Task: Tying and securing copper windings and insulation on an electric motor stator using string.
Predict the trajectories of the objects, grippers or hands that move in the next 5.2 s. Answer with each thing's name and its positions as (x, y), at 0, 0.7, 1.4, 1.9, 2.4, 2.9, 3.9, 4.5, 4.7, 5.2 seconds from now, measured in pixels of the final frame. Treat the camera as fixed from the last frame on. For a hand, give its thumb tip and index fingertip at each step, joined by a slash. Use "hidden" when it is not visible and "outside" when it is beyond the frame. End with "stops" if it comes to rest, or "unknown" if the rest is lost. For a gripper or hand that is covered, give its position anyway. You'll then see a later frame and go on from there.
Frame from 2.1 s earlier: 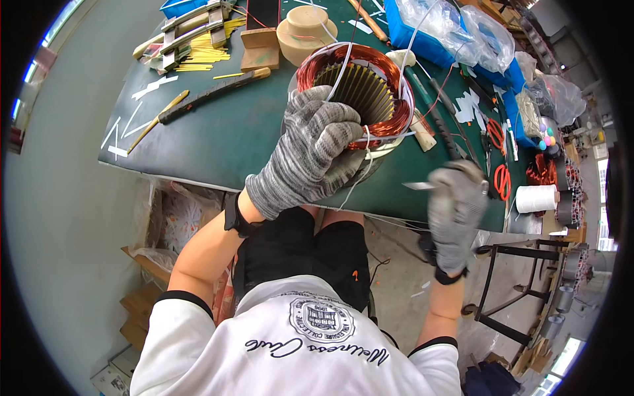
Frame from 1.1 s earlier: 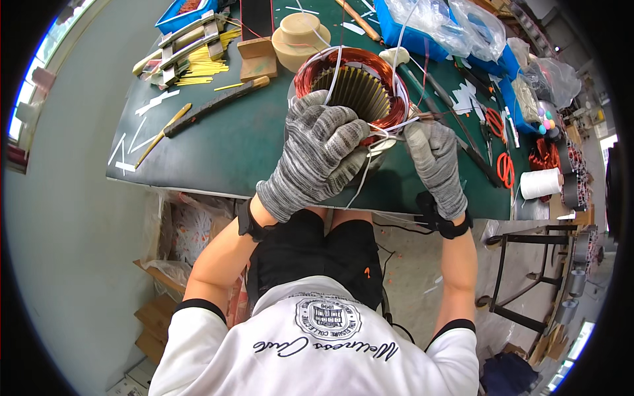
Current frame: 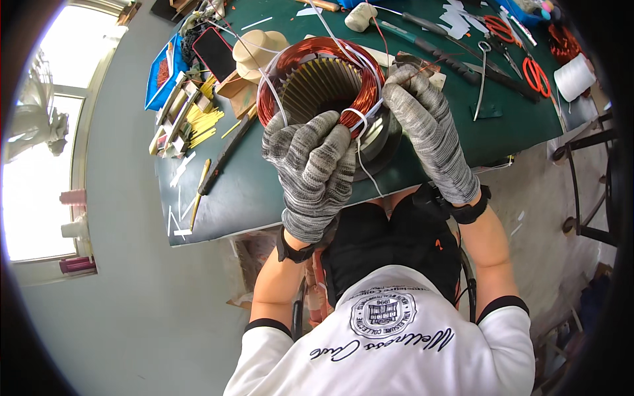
white binding string: (365, 170) (368, 154) (355, 153) (360, 189) (368, 166) (343, 174) (340, 205) (383, 176) (393, 164) (463, 153)
left hand: (349, 144)/(350, 133) (344, 152)/(347, 129) (335, 143)/(324, 133) (340, 125)/(330, 108) (314, 120)/(312, 108) (306, 128)/(311, 110) (338, 136)/(274, 88) (344, 126)/(328, 101) (352, 126)/(331, 113) (335, 122)/(330, 98)
right hand: (388, 98)/(384, 92) (392, 178)/(375, 164) (393, 148)/(370, 161) (383, 156)/(377, 156) (427, 128)/(404, 143) (513, 161)/(516, 158) (375, 126)/(362, 118) (381, 104)/(371, 108) (367, 93)/(367, 81) (521, 89)/(493, 69)

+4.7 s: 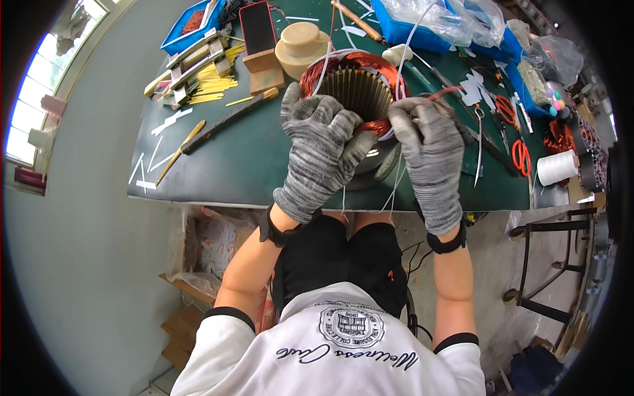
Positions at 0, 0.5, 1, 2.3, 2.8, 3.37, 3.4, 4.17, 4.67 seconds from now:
white binding string: (396, 180) (453, 189) (401, 183) (413, 223) (364, 205) (346, 209) (345, 210) (350, 195) (376, 177)
left hand: (370, 139)/(358, 121) (363, 129)/(368, 108) (354, 87)/(365, 69) (344, 157)/(349, 141) (273, 121)/(278, 100) (363, 121)/(367, 106) (362, 122)/(367, 106) (355, 129)/(360, 111) (375, 120)/(378, 65)
right hand: (397, 116)/(399, 108) (512, 156)/(496, 136) (377, 53)/(368, 50) (490, 131)/(483, 111) (385, 127)/(385, 107) (394, 200)/(388, 187) (393, 201)/(385, 190) (373, 168)/(377, 157) (413, 90)/(407, 52)

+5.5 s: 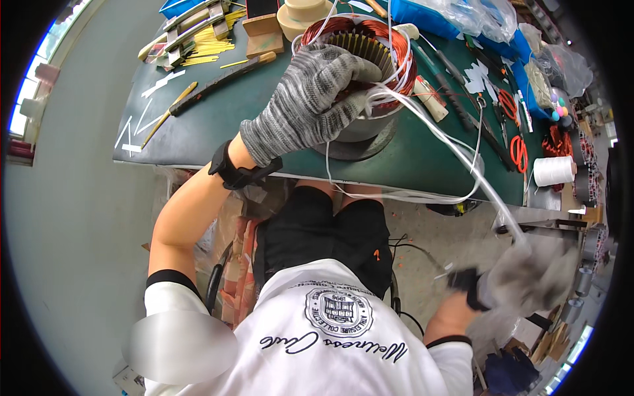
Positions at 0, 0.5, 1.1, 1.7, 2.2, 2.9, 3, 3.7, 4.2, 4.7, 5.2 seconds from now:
white binding string: (451, 147) (374, 182) (404, 184) (361, 139) (374, 173) (342, 142) (341, 144) (340, 145) (345, 140) (350, 132) (348, 124)
left hand: (351, 95)/(364, 75) (344, 100)/(358, 90) (355, 101)/(369, 85) (346, 101)/(361, 78) (366, 109)/(367, 86) (314, 98)/(324, 73) (313, 96)/(325, 73) (313, 74)/(318, 58) (304, 113)/(298, 92) (313, 119)/(311, 98) (323, 119)/(314, 98)
right hand: (513, 248)/(520, 239) (438, 247)/(443, 232) (417, 268)/(423, 265) (398, 132)/(386, 128) (399, 140)/(385, 119) (376, 142)/(362, 140) (376, 141)/(363, 139) (372, 138)/(361, 132) (376, 140)/(364, 134) (371, 144)/(362, 139) (369, 151)/(358, 145)

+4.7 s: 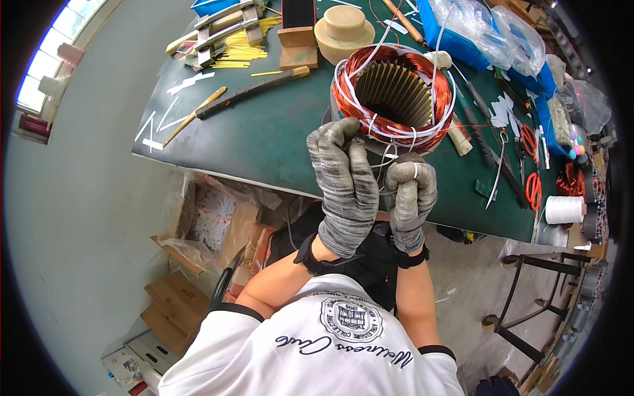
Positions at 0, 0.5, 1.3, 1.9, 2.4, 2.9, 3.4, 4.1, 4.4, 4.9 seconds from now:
white binding string: (383, 163) (383, 156) (390, 151) (392, 194) (372, 180) (368, 171) stops
left hand: (349, 146)/(350, 124) (359, 148)/(353, 124) (366, 138)/(354, 122) (395, 141)/(402, 117) (382, 130)/(387, 110) (348, 112)/(366, 96) (372, 113)/(385, 107) (368, 110)/(377, 102) (379, 118)/(385, 106) (359, 125)/(382, 109)
right hand: (402, 178)/(394, 172) (400, 185)/(390, 178) (398, 185)/(389, 174) (419, 178)/(402, 168) (403, 184)/(390, 181) (389, 182)/(386, 170) (393, 180)/(383, 175) (393, 180)/(382, 172) (394, 175)/(383, 170) (388, 177)/(379, 170)

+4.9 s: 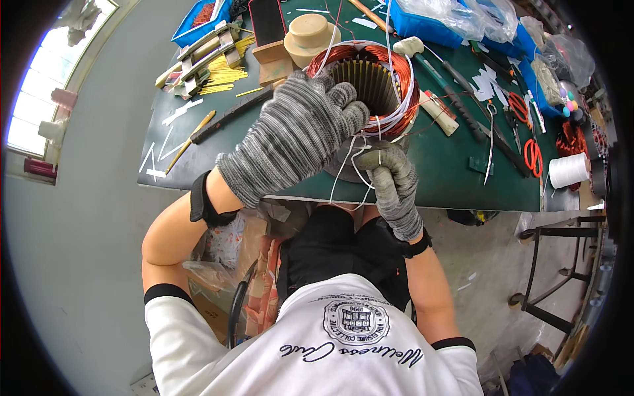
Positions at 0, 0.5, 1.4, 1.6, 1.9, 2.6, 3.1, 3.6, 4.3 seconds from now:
motor stator with copper windings: (362, 99) (361, 100) (380, 100) (388, 99) (386, 95) (359, 102) stops
white binding string: (353, 163) (360, 142) (353, 148) (351, 150) (349, 152) (367, 168) (366, 162) (368, 165) (347, 164)
left hand: (333, 125)/(352, 106) (353, 142)/(360, 118) (365, 136)/(387, 108) (382, 123)/(401, 100) (377, 103)/(395, 93) (341, 130)/(351, 113) (335, 140)/(355, 112) (310, 128)/(355, 109) (350, 121)/(362, 96)
right hand: (372, 169)/(362, 164) (359, 180)/(350, 174) (319, 199)/(305, 176) (331, 196)/(318, 175) (358, 183)/(349, 174) (396, 158)/(384, 157) (388, 161)/(376, 160) (394, 166)/(387, 157) (366, 171)/(357, 170)

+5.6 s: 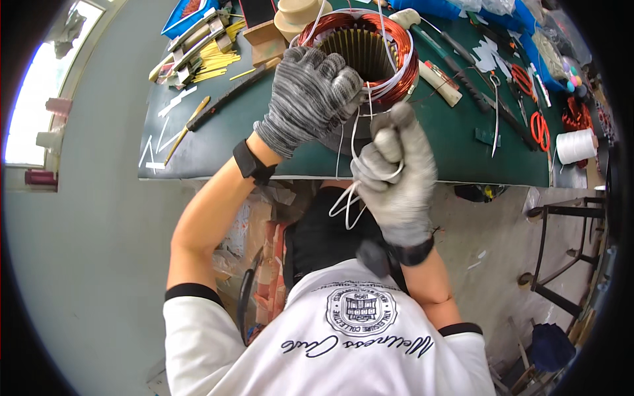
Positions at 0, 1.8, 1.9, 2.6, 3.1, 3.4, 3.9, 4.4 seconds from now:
white binding string: (353, 173) (354, 156) (352, 151) (370, 167) (424, 174) (390, 171) (388, 156) (385, 140)
left hand: (349, 101)/(350, 83) (356, 84)/(363, 59) (367, 83)/(375, 61) (370, 99)/(366, 82) (348, 100)/(346, 74) (351, 104)/(362, 78) (345, 112)/(363, 82) (366, 106)/(370, 19)
right hand: (404, 126)/(396, 123) (370, 146)/(357, 142) (372, 146)/(359, 141) (412, 152)/(392, 145) (485, 248)/(481, 238) (476, 181)/(481, 157) (354, 126)/(366, 91) (434, 74)/(421, 57)

